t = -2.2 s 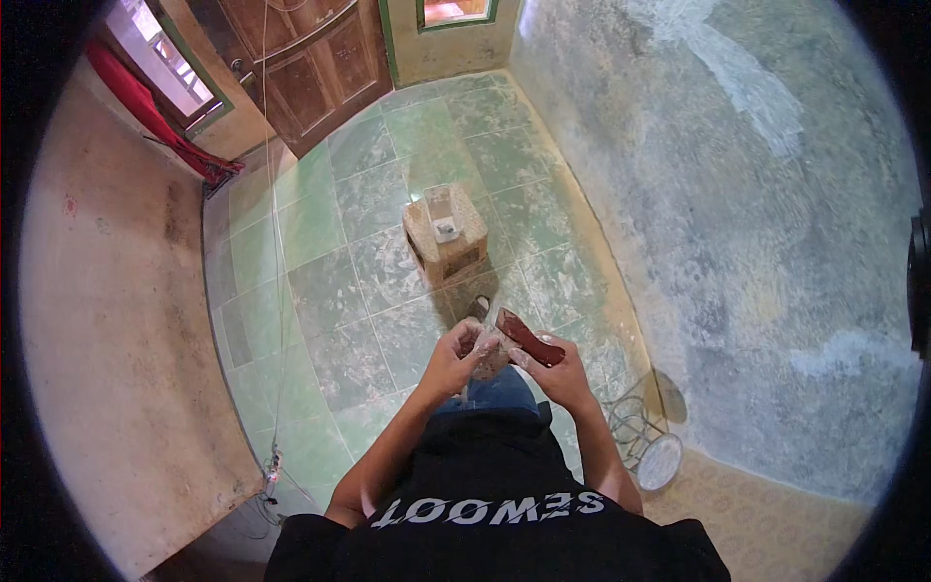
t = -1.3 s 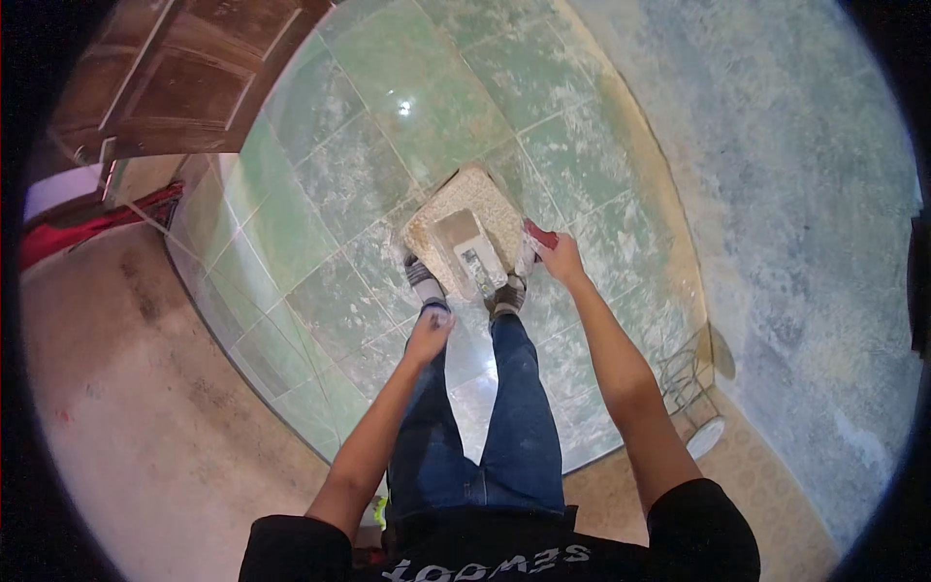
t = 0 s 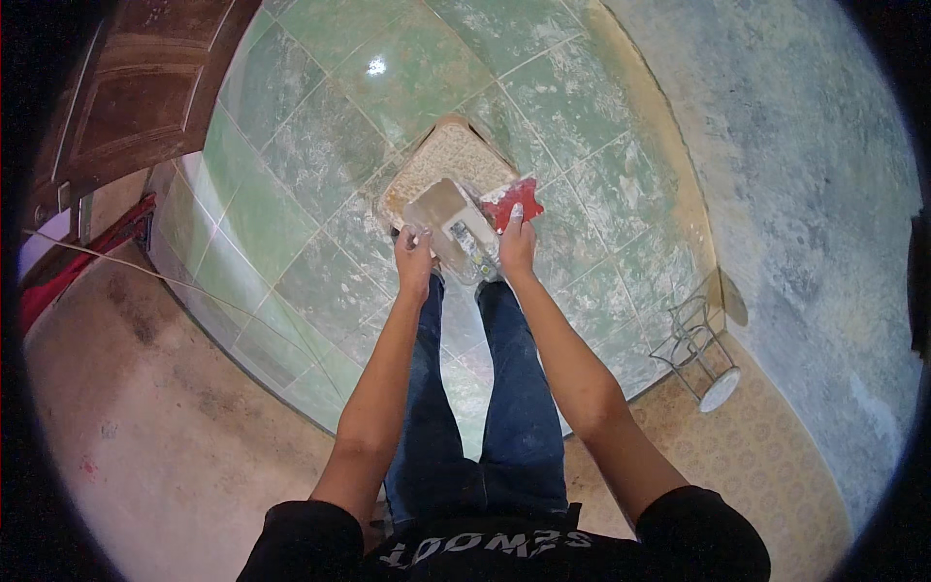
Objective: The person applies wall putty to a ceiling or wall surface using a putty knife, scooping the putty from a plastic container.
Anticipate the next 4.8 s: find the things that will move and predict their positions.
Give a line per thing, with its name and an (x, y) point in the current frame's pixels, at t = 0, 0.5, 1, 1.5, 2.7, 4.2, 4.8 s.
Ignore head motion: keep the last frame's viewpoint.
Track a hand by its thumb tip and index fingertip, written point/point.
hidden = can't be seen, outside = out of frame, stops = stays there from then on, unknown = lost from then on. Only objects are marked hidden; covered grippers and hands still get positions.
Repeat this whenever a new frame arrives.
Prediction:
red plastic putty scraper: (512, 204) (613, 220) (775, 469) outside outside (815, 524) (797, 538)
clear plastic putty container: (455, 230) (501, 277) (635, 554) outside (681, 501) hidden (765, 473)
putty knife with grey-green handle: (471, 247) (471, 247) (471, 247) (471, 247) (471, 247) (471, 247) (682, 408)
left hand: (430, 229)/(429, 227) (454, 355)/(446, 333) outside outside (679, 521)/(692, 498) unknown
right hand: (518, 206)/(510, 224) (637, 235)/(598, 215) (783, 483)/(771, 454) outside/(712, 566) outside (804, 540)/(810, 526) (788, 549)/(796, 534)

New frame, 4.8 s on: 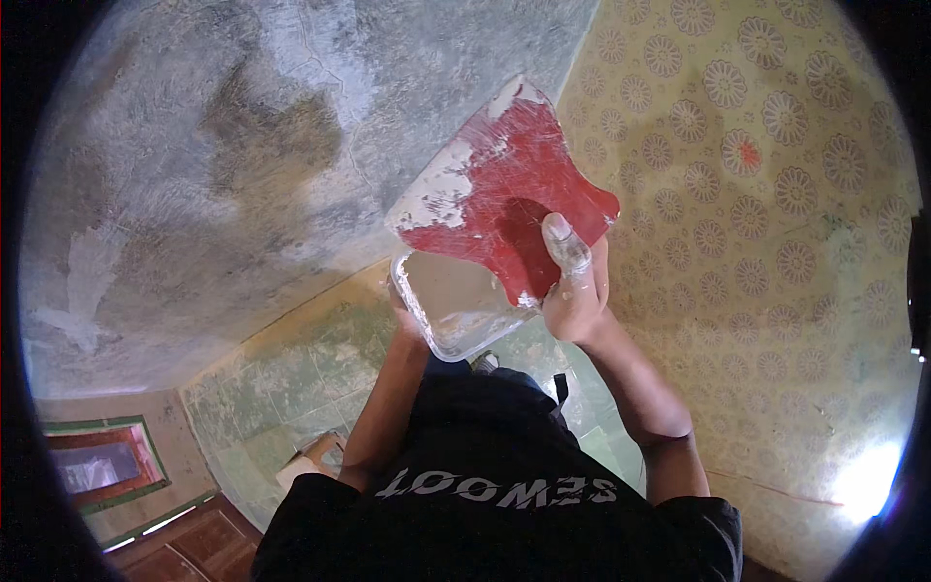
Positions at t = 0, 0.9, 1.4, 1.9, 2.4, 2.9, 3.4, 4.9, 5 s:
red plastic putty scraper: (506, 192) (577, 34) (576, 24) (575, 30) (475, 123) (467, 155) (464, 148) (561, 172) (557, 168)
clear plastic putty container: (458, 303) (506, 175) (484, 158) (502, 149) (495, 163) (492, 181) (472, 184) (558, 195) (555, 195)
putty knife with grey-green handle: (264, 489) (514, 108) (514, 81) (522, 75) stops
left hand: (390, 275)/(431, 256) (416, 173)/(452, 156) (407, 158)/(439, 142) (399, 150)/(441, 126) (413, 141)/(451, 120) (417, 151)/(453, 140) (407, 173)/(446, 162) (489, 195)/(516, 175) (487, 194)/(514, 175)
right hand: (547, 226)/(513, 188) (612, 50)/(589, 71) (610, 38)/(575, 45) (595, 54)/(581, 40) (509, 127)/(492, 123) (490, 144)/(467, 148) (484, 124)/(474, 132) (580, 160)/(560, 164) (576, 156)/(556, 161)

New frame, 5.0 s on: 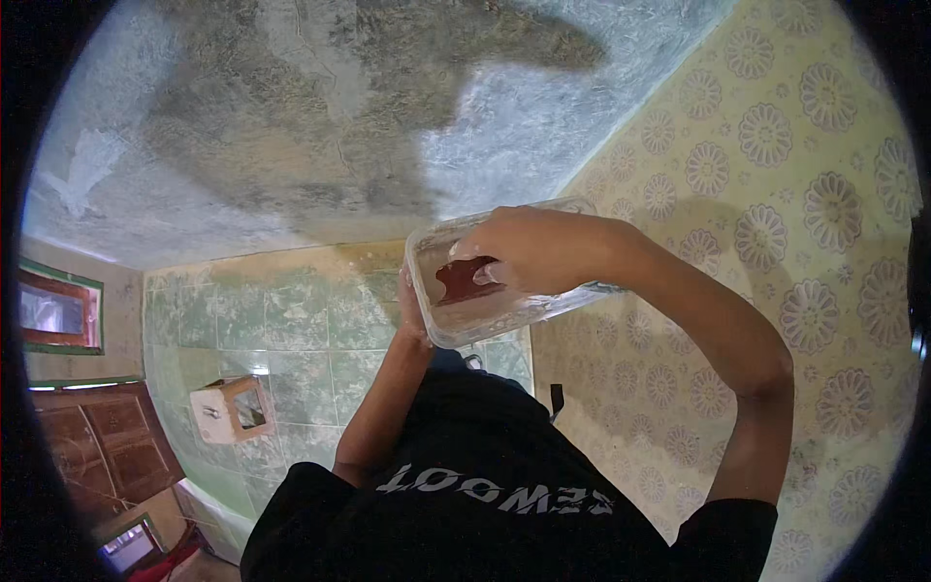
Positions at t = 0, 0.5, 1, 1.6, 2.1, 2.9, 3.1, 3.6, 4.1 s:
red plastic putty scraper: (468, 278) (395, 234) (352, 219) (385, 211) (390, 194) (379, 164) (367, 183) (367, 221) (366, 217)
clear plastic putty container: (495, 284) (448, 257) (418, 253) (419, 218) (426, 211) (424, 223) (423, 235) (418, 248) (428, 230)
left hand: (421, 253)/(461, 243) (377, 233)/(420, 221) (334, 227)/(377, 214) (339, 202)/(378, 188) (347, 207)/(387, 191) (341, 210)/(383, 191) (336, 216)/(377, 199) (342, 218)/(381, 206) (338, 206)/(381, 191)
right hand: (495, 275)/(476, 267) (419, 214)/(404, 210) (380, 216)/(374, 210) (413, 200)/(398, 200) (417, 174)/(398, 173) (393, 143)/(377, 139) (397, 157)/(381, 159) (398, 200)/(389, 202) (400, 213)/(397, 214)

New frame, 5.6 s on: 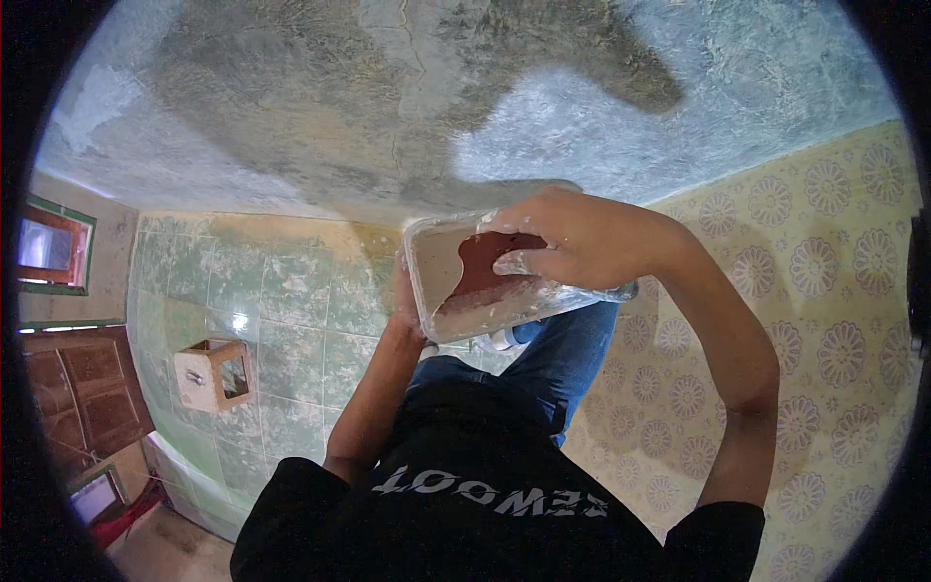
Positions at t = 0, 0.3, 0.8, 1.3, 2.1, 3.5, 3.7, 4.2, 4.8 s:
red plastic putty scraper: (487, 269) (507, 255) (466, 248) (477, 283) (501, 266) (494, 266) (503, 265) (522, 245) (540, 266)
clear plastic putty container: (498, 274) (499, 270) (497, 274) (507, 290) (495, 280) (512, 270) (513, 274) (501, 280) (479, 261)
left hand: (416, 238)/(463, 231) (422, 237)/(468, 232) (422, 241)/(462, 229) (422, 249)/(473, 242) (408, 243)/(460, 231) (430, 237)/(476, 230) (424, 238)/(469, 227) (407, 246)/(451, 233) (377, 261)/(420, 239)
right hand: (526, 261)/(492, 240) (538, 246)/(506, 223) (508, 266)/(496, 258) (502, 285)/(490, 278) (537, 262)/(512, 246) (518, 268)/(494, 242) (534, 264)/(505, 240) (558, 257)/(538, 235) (594, 274)/(580, 246)

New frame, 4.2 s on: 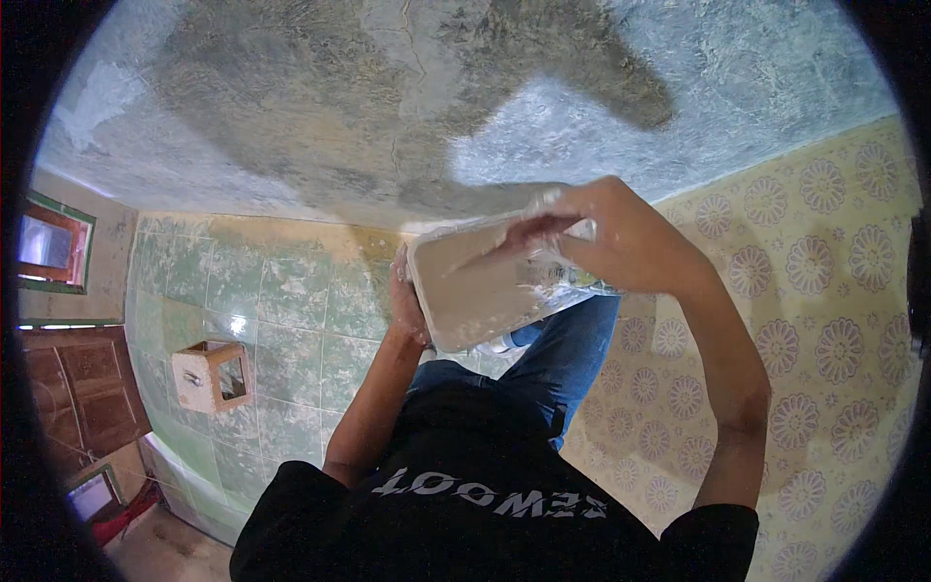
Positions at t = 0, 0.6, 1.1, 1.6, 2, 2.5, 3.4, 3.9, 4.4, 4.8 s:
red plastic putty scraper: (516, 242) (535, 262) (543, 291) (494, 371) (361, 490) (222, 528) (160, 394) (165, 386) (206, 362) (184, 368)
clear plastic putty container: (498, 279) (475, 261) (486, 284) (455, 346) (369, 431) (247, 513) (187, 403) stops
putty knife with grey-green handle: (560, 274) (591, 269) (597, 293) (541, 362) (409, 476) (227, 511) (169, 389) (176, 391) (163, 391) (163, 391)
left hand: (404, 246)/(448, 233) (375, 262)/(417, 240) (398, 275)/(438, 258) (370, 360)/(404, 338) (312, 473)/(328, 444) (234, 541)/(230, 518) (178, 422)/(179, 413) (180, 405)/(181, 395) stops
right hand: (552, 252)/(533, 231) (588, 269)/(574, 242) (574, 312)/(565, 285) (526, 375)/(521, 360) (388, 481)/(380, 477) (225, 523)/(221, 520) (165, 391)/(164, 384) (175, 391)/(174, 385) (211, 364)/(217, 365) (187, 380)/(190, 378)

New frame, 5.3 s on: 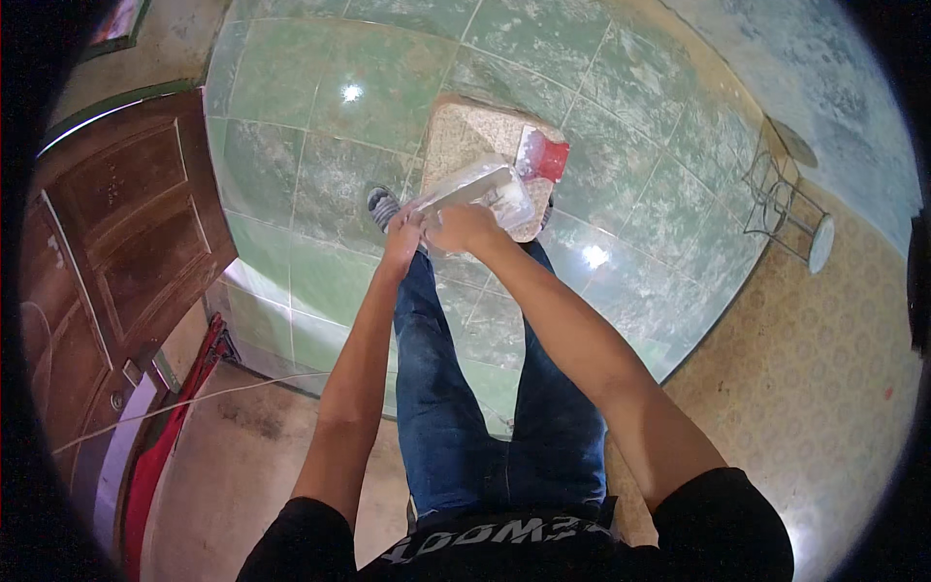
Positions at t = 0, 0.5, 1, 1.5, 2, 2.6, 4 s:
clear plastic putty container: (474, 201) (478, 205) (472, 205) (484, 199) stops
putty knife with grey-green handle: (473, 202) (498, 224) (470, 228) (449, 217) (446, 214) (449, 216) (440, 220)
left hand: (425, 213)/(430, 196) (467, 190)/(451, 174) (416, 218)/(448, 206) (425, 218)/(460, 205) (433, 222)/(466, 208) stops
right hand: (439, 233)/(451, 224) (516, 236)/(535, 230) (498, 235)/(515, 223) (484, 215)/(492, 203) (475, 227)/(486, 212) stops

